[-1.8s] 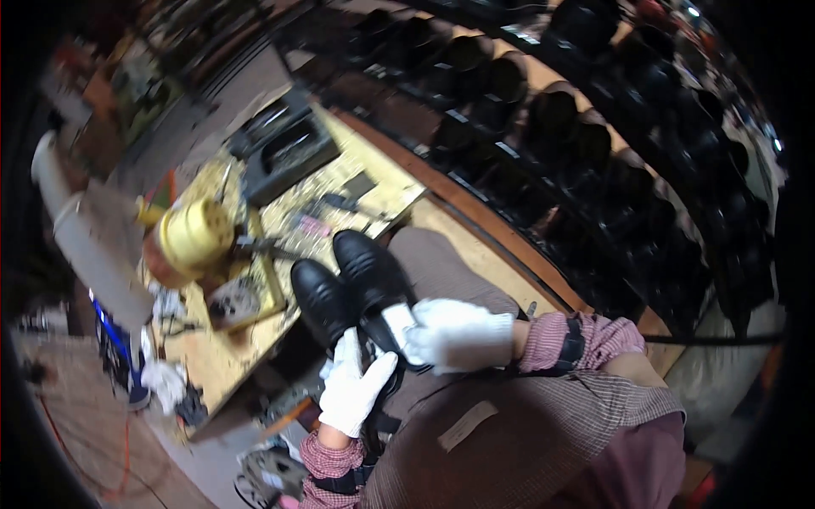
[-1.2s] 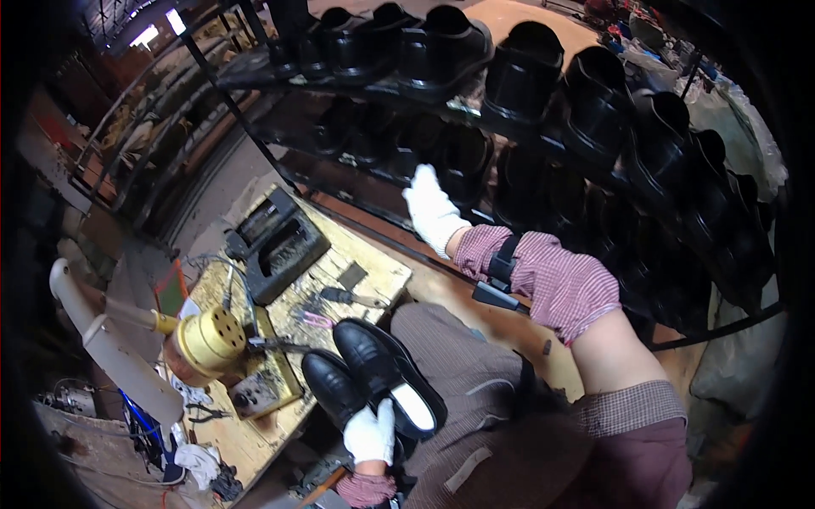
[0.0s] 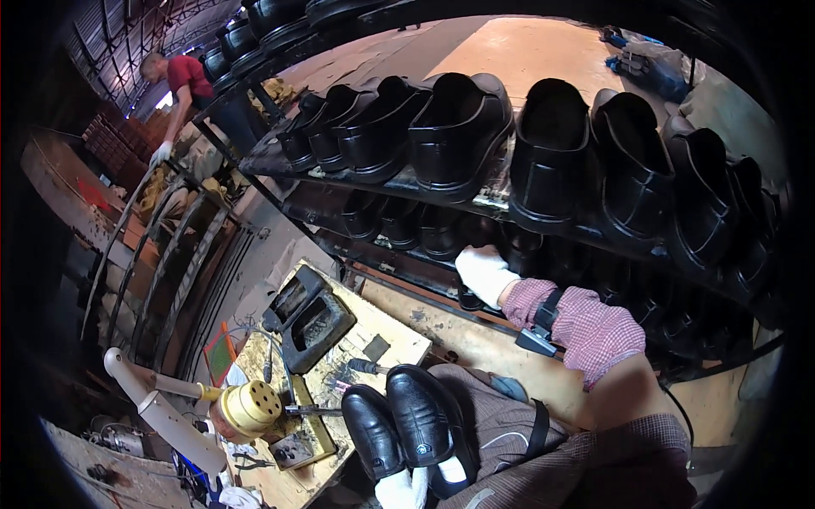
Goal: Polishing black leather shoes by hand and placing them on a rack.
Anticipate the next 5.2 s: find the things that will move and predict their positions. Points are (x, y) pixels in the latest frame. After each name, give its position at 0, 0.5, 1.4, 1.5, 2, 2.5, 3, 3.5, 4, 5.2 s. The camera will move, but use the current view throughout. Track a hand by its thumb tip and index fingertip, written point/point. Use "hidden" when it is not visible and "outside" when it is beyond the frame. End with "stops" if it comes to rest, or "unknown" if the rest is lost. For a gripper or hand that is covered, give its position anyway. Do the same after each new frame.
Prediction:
black leather loafer: (376, 442) (377, 436) (405, 448) (416, 438) (446, 290) (456, 287) (436, 291) hidden hidden hidden
black leather loafer: (430, 429) (430, 430) (446, 417) (473, 428) (479, 303) (489, 281) hidden hidden hidden hidden
black leather loafer: (364, 214) (364, 214) (364, 214) (364, 214) (364, 214) (364, 214) (364, 214) (397, 303) (339, 494) (291, 494)
black leather loafer: (402, 221) (402, 221) (402, 221) (402, 221) (402, 221) (402, 221) (402, 221) (434, 300) (370, 469) (404, 457)
black leather loafer: (484, 239) (557, 248) (586, 232) (586, 232) (586, 232) (586, 232) hidden hidden hidden hidden
left hand: (422, 468)/(416, 473) (421, 461)/(404, 452) (377, 494)/(360, 474) (376, 497)/(359, 477) (403, 483)/(392, 467) (412, 475)/(396, 455) (412, 468)/(400, 452) (419, 474)/(400, 452) outside/(331, 481) (285, 497)/(295, 475)
right hand: (470, 265)/(473, 261) (541, 285)/(536, 266) (445, 488)/(436, 467) (458, 468)/(453, 441) (459, 315)/(462, 296) (472, 301)/(473, 287) (440, 283)/(423, 243) (401, 318)/(416, 301) (436, 502)/(400, 488) (445, 449)/(420, 422)

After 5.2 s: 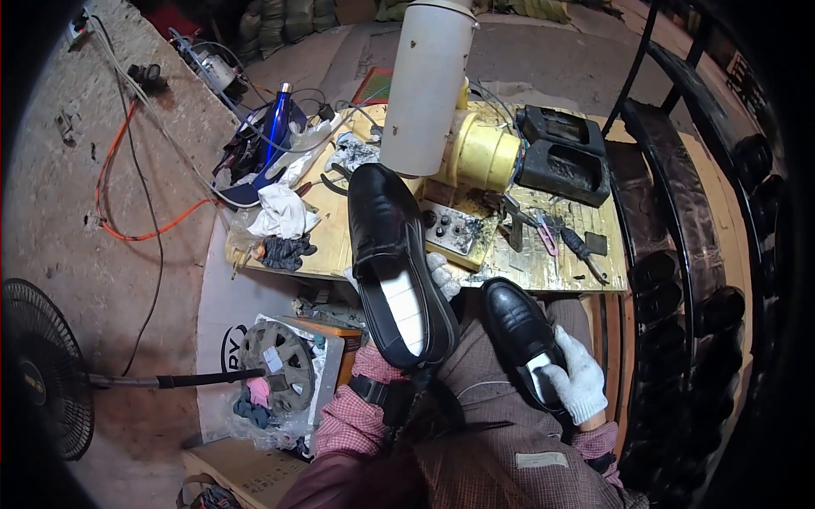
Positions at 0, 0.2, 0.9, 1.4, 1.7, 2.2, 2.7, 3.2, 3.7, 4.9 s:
black leather loafer: (397, 267) (401, 252) (374, 204) (462, 324) (482, 325) (509, 326) stops
black leather loafer: (526, 344) (526, 342) (523, 344) (568, 340) (534, 315) (418, 264) (392, 260) (390, 242) (357, 196) (427, 333)
left hand: (380, 262)/(421, 253) (364, 248)/(418, 228) (323, 208)/(359, 172) (404, 311)/(456, 303) (450, 318)/(451, 298) (364, 267)/(431, 250) (349, 268)/(416, 247) (343, 239)/(404, 220) (314, 192)/(345, 173) (428, 335)/(465, 340)
right hand: (547, 371)/(560, 330) (548, 370)/(561, 330) (552, 365)/(560, 331) (586, 370)/(584, 351) (572, 360)/(571, 321) (561, 362)/(575, 323) (570, 336)/(581, 301) (570, 361)/(585, 328) (578, 342)/(590, 311) (589, 247)/(593, 215)

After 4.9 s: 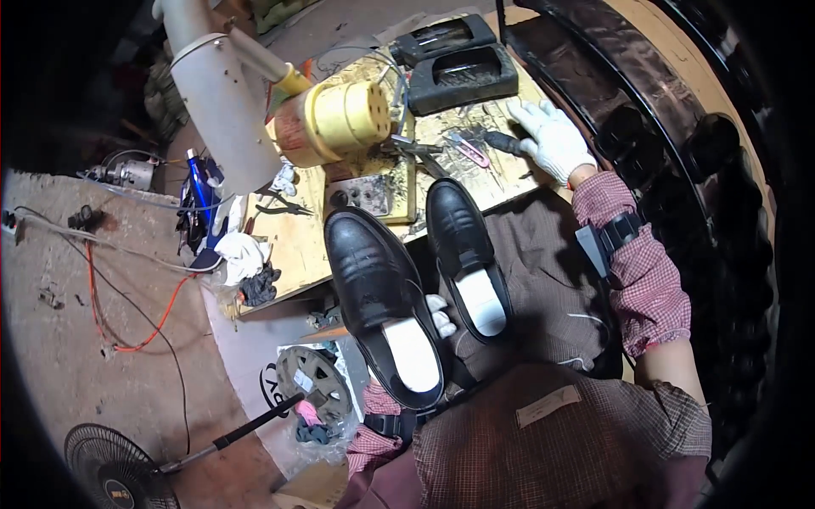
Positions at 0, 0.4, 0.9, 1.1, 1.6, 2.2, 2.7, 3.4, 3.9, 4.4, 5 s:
black leather loafer: (385, 305) (418, 304) (449, 322) (450, 320) (449, 321) (454, 324) (453, 315) (389, 302) (404, 306) (434, 303) (439, 291)
wooden-handled brush with black wrapped head: (509, 145) (509, 145) (509, 145) (509, 145) (509, 145) (509, 145) (509, 145) (509, 145) (512, 158) (467, 255) (501, 136)
left hand: (390, 306)/(430, 294) (381, 308)/(446, 292) (410, 332)/(460, 312) (417, 324)/(468, 306) (435, 309)/(480, 305) (442, 304)/(479, 307) (441, 298)/(479, 298) (407, 301)/(441, 299) (393, 307)/(441, 298) (408, 319)/(458, 298) (426, 301)/(459, 286)
right hand: (529, 138)/(516, 105) (535, 140)/(530, 119) (473, 280)/(477, 264) (465, 284)/(469, 262) (476, 276)/(481, 269) (472, 296)/(485, 293) (452, 256)/(463, 225) (532, 142)/(521, 117) (512, 173)/(518, 130) (502, 272)/(486, 229) (512, 146)/(508, 105)

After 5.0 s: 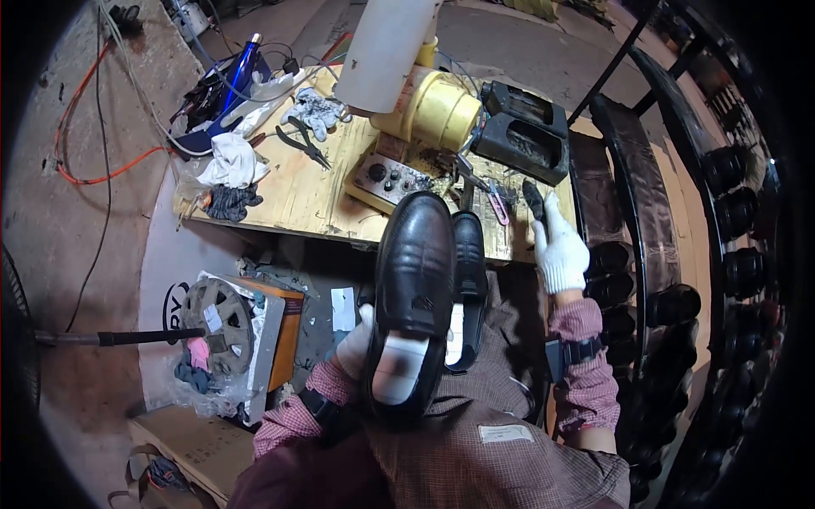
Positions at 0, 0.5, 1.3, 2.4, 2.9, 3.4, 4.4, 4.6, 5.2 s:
black leather loafer: (467, 290) (467, 290) (467, 290) (467, 290) (467, 290) (499, 300) (661, 223) stops
black leather loafer: (413, 303) (387, 275) (406, 324) (375, 320) (320, 236) (352, 261) (661, 227) stops
black leather loafer: (672, 307) (672, 307) (672, 307) (672, 307) (672, 307) (672, 307) (672, 307) (672, 307) (649, 325)
black leather loafer: hidden hidden hidden hidden hidden hidden (694, 353) (694, 353) (674, 358)
wooden-handled brush with black wrapped head: (539, 210) (490, 236) stops
left hand: (399, 306)/(429, 307) (344, 280)/(404, 276) (387, 321)/(425, 323) (421, 318)/(428, 333) (330, 230)/(377, 241) (315, 272)/(352, 256) (448, 268)/(466, 270) (418, 277)/(439, 276) (427, 305)/(453, 288)
right hand: (535, 222)/(552, 191) (540, 239)/(549, 210) (507, 258)/(516, 185) (479, 305)/(449, 236) (495, 330)/(483, 298) (496, 418)/(501, 384) (649, 235)/(670, 223) (677, 327)/(695, 330) (638, 314)/(645, 318)

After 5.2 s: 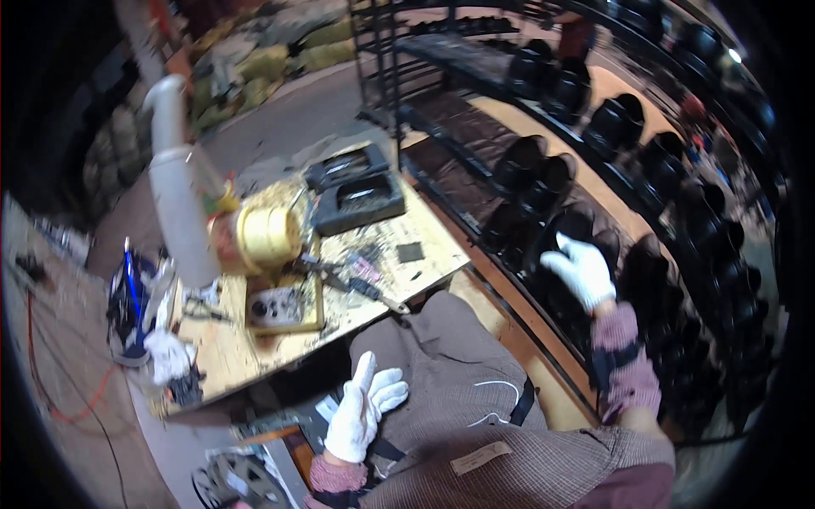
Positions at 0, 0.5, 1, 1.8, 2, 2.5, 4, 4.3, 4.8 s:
black leather loafer: (564, 248) (323, 379) (249, 327) (231, 323) (214, 316) (185, 318) (267, 320) (253, 343) (350, 374)
black leather loafer: (596, 261) (363, 350) (375, 369) (399, 369) (399, 367) (397, 366) (400, 367) (399, 366) (434, 315)
left hand: (349, 382)/(371, 354) (271, 398)/(339, 349) (208, 348)/(240, 315) (204, 341)/(214, 306) (186, 331)/(188, 298) (145, 340)/(157, 306) (225, 347)/(238, 303) (218, 369)/(253, 328) (306, 381)/(345, 363)
right hand: (545, 251)/(558, 245) (435, 428)/(408, 407) (438, 390)/(428, 358) (451, 374)/(439, 340) (452, 373)/(439, 340) (451, 371)/(437, 339) (449, 370)/(435, 340) (459, 364)/(441, 341) (481, 348)/(468, 329)

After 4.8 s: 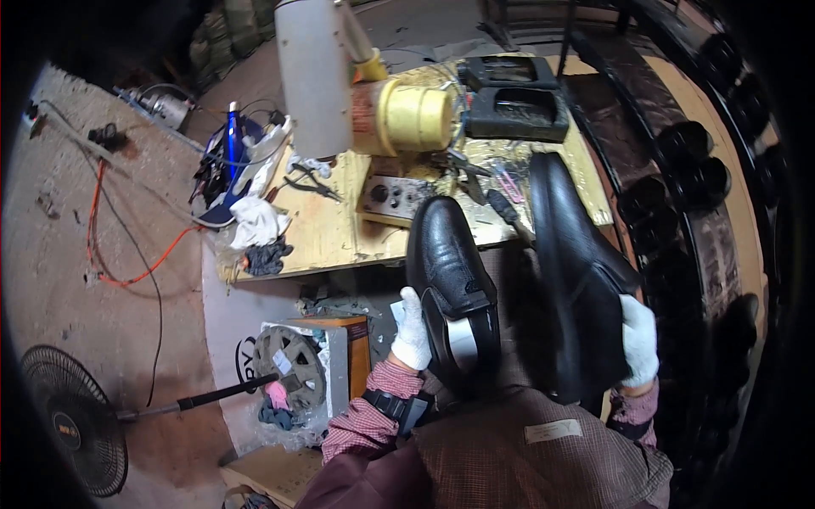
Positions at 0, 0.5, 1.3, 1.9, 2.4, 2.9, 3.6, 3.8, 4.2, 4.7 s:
black leather loafer: (452, 293) (481, 252) (479, 289) (483, 289) (485, 287) (484, 292) (522, 253) (590, 260) (694, 327) (718, 295)
black leather loafer: (579, 274) (405, 279) (335, 234) (342, 221) (303, 198) (323, 217) (465, 264) (500, 285) (685, 288) (724, 241)
left hand: (404, 286)/(448, 278) (358, 294)/(432, 264) (329, 243)/(370, 214) (315, 223)/(354, 194) (272, 201)/(297, 170) (297, 222)/(323, 201) (461, 272)/(488, 271) (522, 289)/(536, 292) (559, 294)/(567, 291) (445, 259)/(490, 260)
right hand: (595, 324)/(589, 297) (488, 313)/(482, 263) (521, 372)/(491, 348) (508, 375)/(480, 345) (509, 372)/(482, 344) (502, 381)/(493, 360) (509, 408)/(499, 378) (521, 422)/(522, 388) (657, 355)/(678, 327) (729, 278)/(740, 269)

